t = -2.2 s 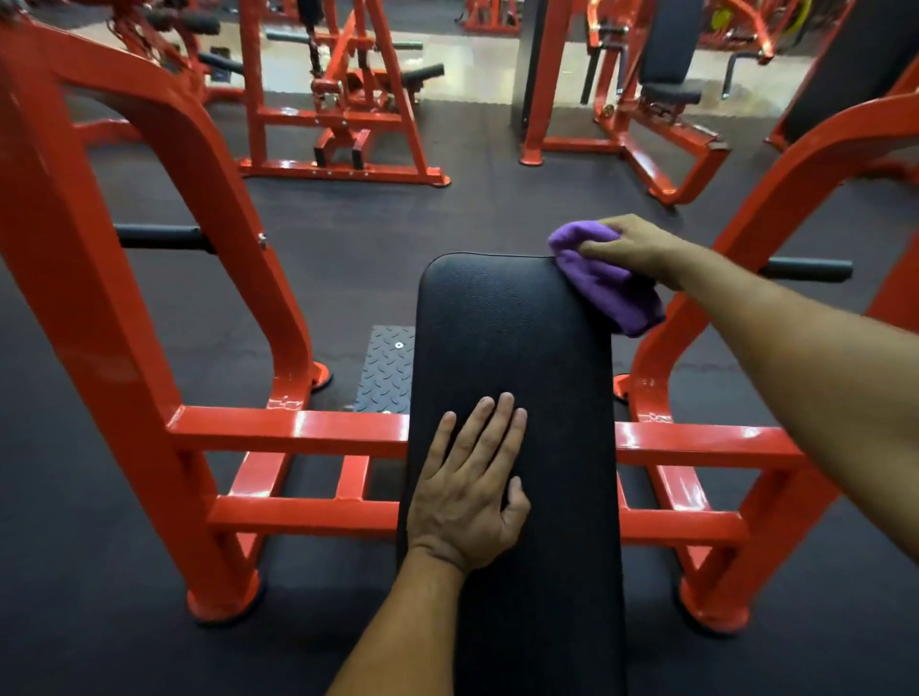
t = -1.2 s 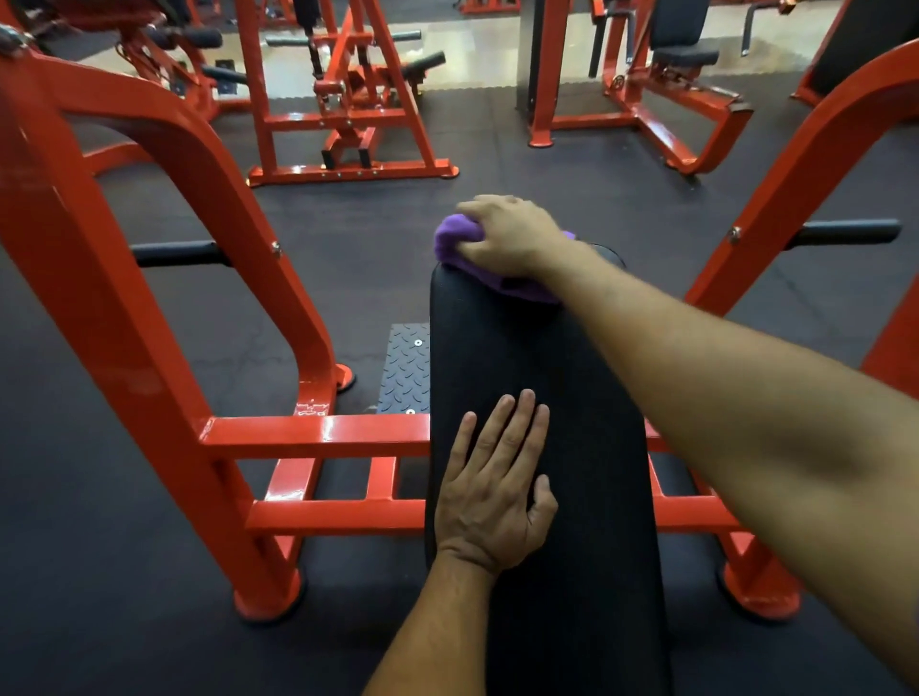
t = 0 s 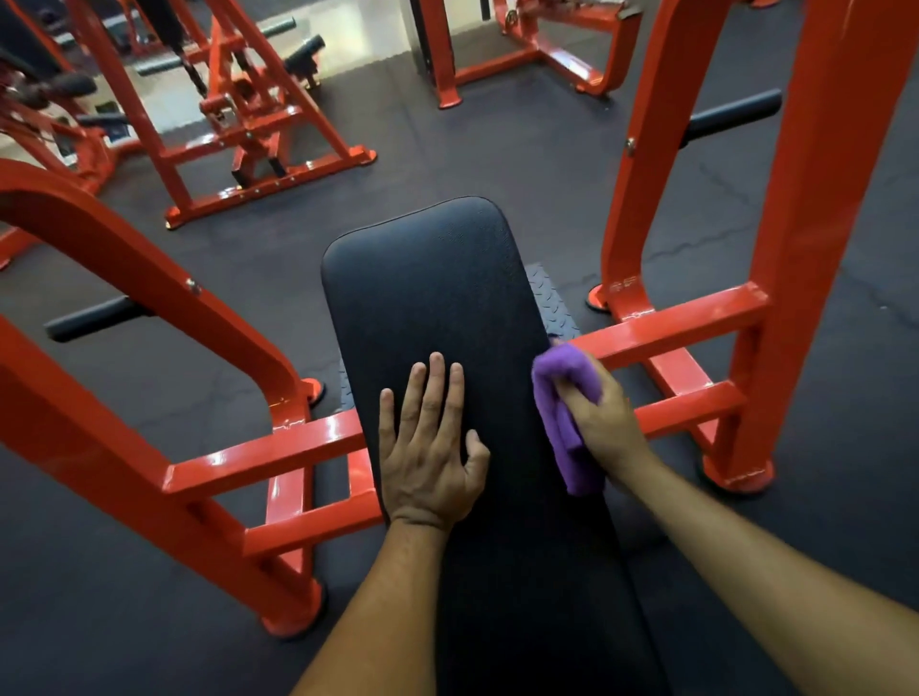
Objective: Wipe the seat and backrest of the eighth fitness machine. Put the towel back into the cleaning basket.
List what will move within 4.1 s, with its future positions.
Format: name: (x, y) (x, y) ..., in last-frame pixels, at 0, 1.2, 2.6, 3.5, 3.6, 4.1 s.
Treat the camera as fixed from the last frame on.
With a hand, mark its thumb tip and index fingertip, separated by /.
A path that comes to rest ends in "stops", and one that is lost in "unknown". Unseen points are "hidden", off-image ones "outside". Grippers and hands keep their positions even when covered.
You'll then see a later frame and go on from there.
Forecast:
purple towel: (564, 416) (487, 235) outside hidden hidden outside
left hand: (464, 431)/(446, 367) (461, 433)/(447, 367) (909, 127)/(839, 136) outside outside outside
right hand: (552, 380)/(542, 367) (478, 202)/(485, 196) outside unknown

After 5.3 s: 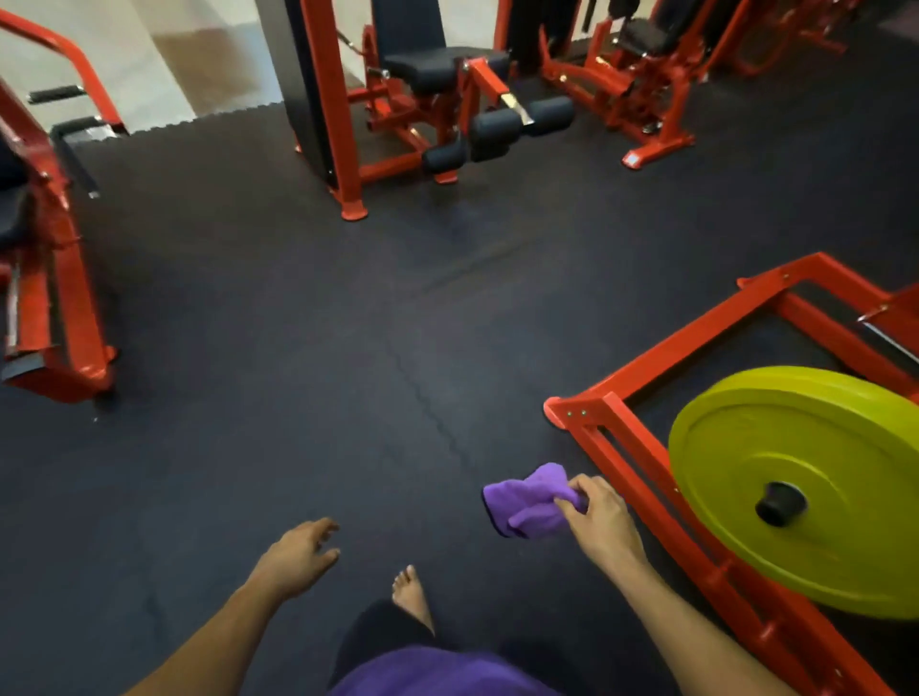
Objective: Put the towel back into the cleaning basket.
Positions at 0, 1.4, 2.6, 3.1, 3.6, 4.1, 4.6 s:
purple towel: (530, 502) (723, 130) (847, 60) (895, 57) outside outside outside
left hand: (335, 561)/(333, 538) (651, 118)/(653, 112) (795, 53)/(795, 51) (850, 40)/(849, 38) (887, 34)/(886, 35) outside outside
right hand: (562, 512)/(569, 513) (746, 132)/(744, 128) (862, 63)/(863, 60) (908, 58)/(910, 55) outside outside outside

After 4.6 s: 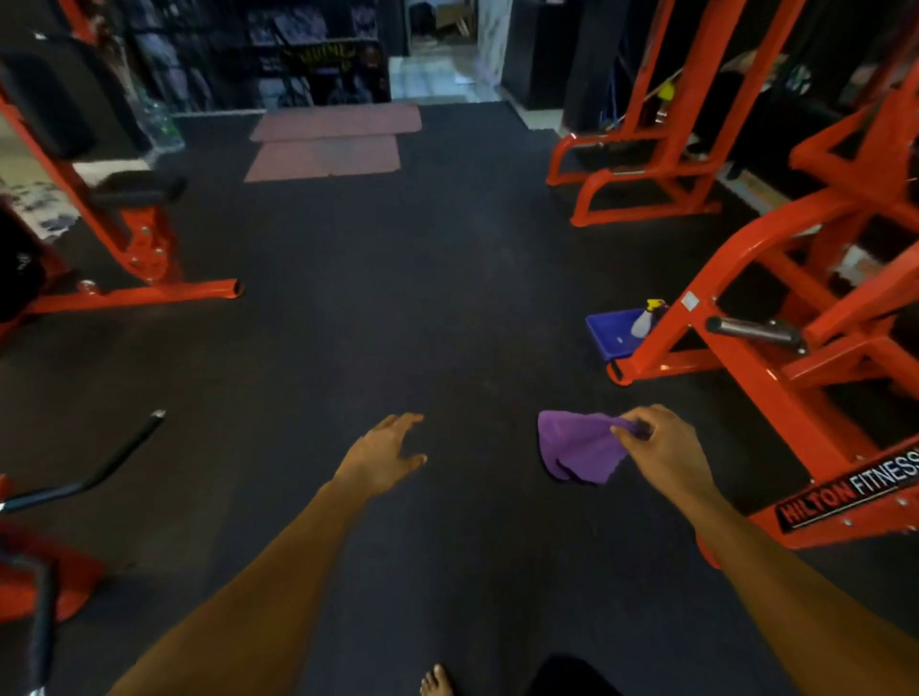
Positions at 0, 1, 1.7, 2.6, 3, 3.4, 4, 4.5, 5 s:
purple towel: (582, 445) (579, 208) (608, 143) (630, 93) (621, 116) (643, 93) (612, 168) (620, 180) (602, 214)
left hand: (422, 468)/(418, 424) (568, 189)/(573, 185) (613, 107)/(618, 106) (653, 70)/(656, 68) (620, 108)/(628, 106) (634, 81)/(643, 82) (609, 152)/(615, 168) (611, 167)/(623, 168) (596, 201)/(600, 206)
right hand: (618, 445)/(623, 444) (603, 197)/(603, 186) (636, 171)/(634, 171) (652, 88)/(665, 77) (647, 96)/(648, 91) (666, 70)/(670, 67) (625, 157)/(624, 164) (624, 174)/(635, 178) (608, 214)/(612, 220)

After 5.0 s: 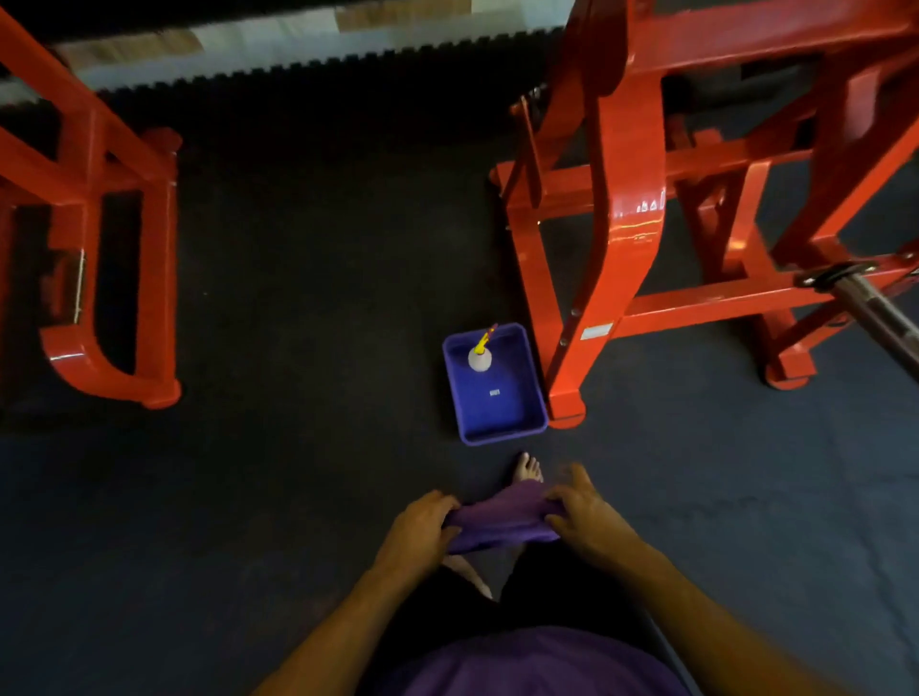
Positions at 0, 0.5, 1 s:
purple towel: (504, 518) (492, 399) (498, 401)
left hand: (457, 533)/(457, 512) (472, 408)/(468, 400) (474, 441)/(473, 427)
right hand: (562, 529)/(556, 509) (518, 390)/(511, 386) (531, 421)/(527, 414)

